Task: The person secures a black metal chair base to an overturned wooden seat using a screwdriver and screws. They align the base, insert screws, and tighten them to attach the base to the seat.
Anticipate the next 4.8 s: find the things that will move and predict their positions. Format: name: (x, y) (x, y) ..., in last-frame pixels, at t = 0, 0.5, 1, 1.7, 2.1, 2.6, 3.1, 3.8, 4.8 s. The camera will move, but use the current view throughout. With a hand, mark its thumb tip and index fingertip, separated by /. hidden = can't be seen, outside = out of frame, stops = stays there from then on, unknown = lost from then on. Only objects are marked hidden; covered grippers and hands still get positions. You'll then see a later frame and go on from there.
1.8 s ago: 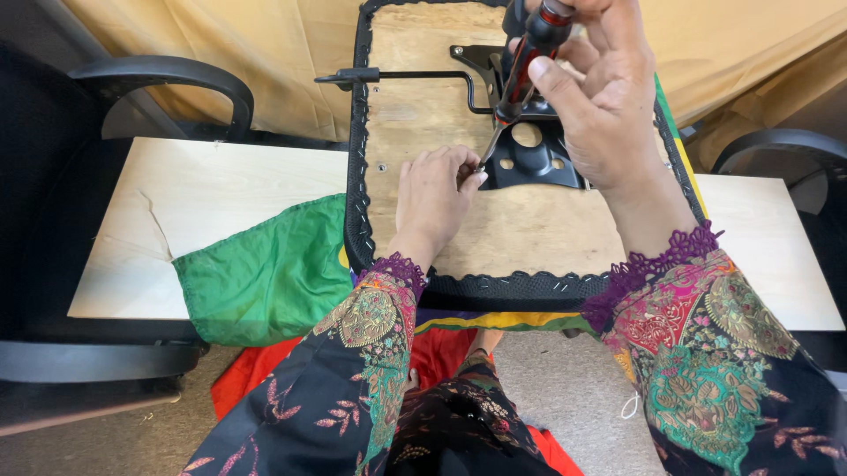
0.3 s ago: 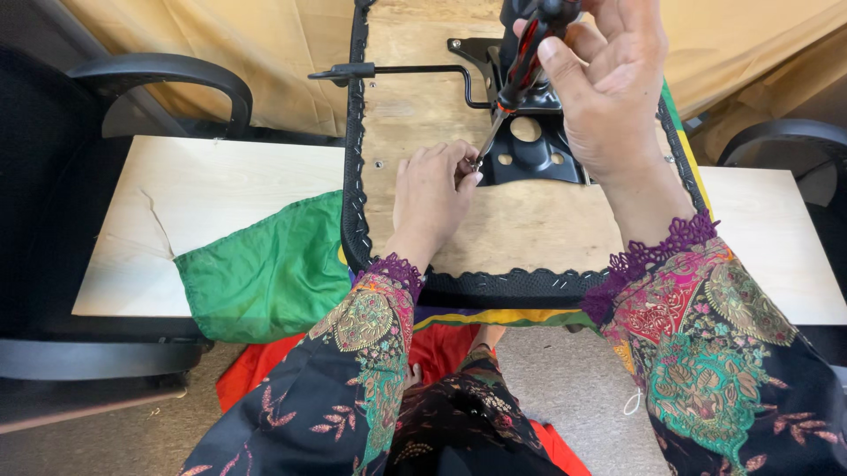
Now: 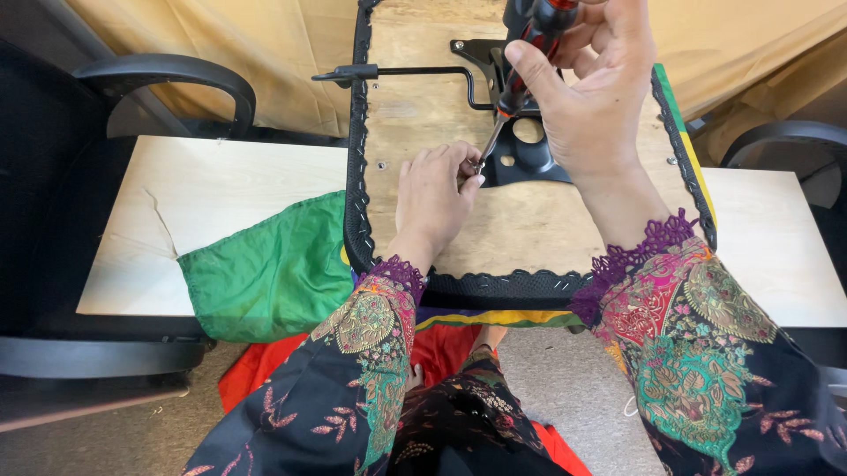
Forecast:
right hand: (512, 49)/(557, 4) (545, 49)/outside (501, 57)/outside (494, 35)/outside (525, 48)/outside (499, 41)/outside (548, 22)/outside (552, 37)/outside (511, 29)/outside

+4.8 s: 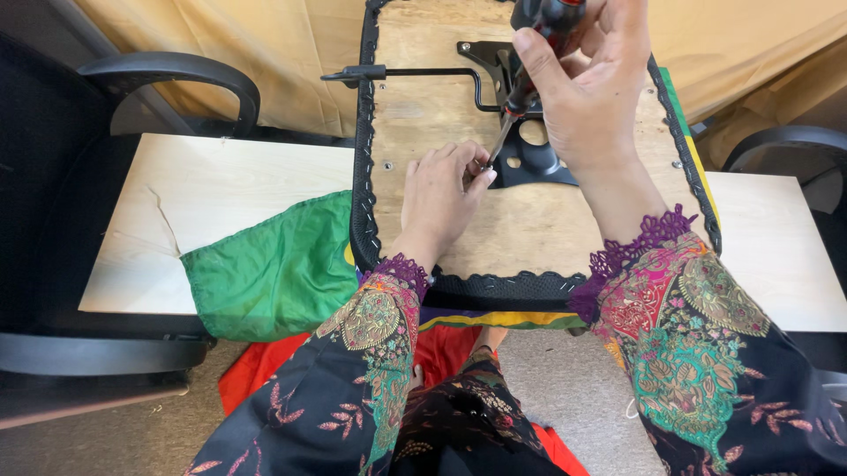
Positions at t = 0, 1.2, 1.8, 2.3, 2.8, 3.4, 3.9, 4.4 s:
right hand: (519, 32)/outside (573, 34)/outside (540, 33)/outside (490, 54)/(543, 16) (519, 41)/outside (525, 52)/outside (499, 56)/(554, 5) (503, 47)/outside

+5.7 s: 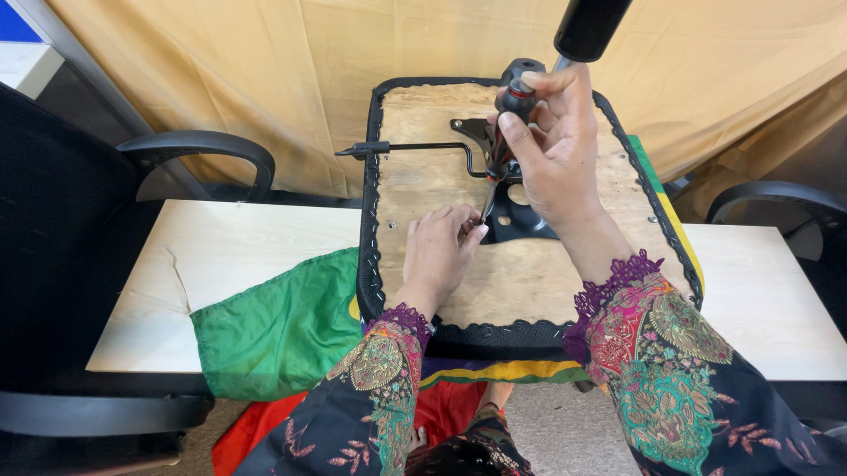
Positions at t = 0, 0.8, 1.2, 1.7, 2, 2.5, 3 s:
right hand: (506, 119)/(532, 93) (513, 117)/(538, 82) (497, 123)/(530, 87) (494, 121)/(529, 91) (497, 124)/(514, 86) (489, 119)/(527, 97) (495, 121)/(525, 86)

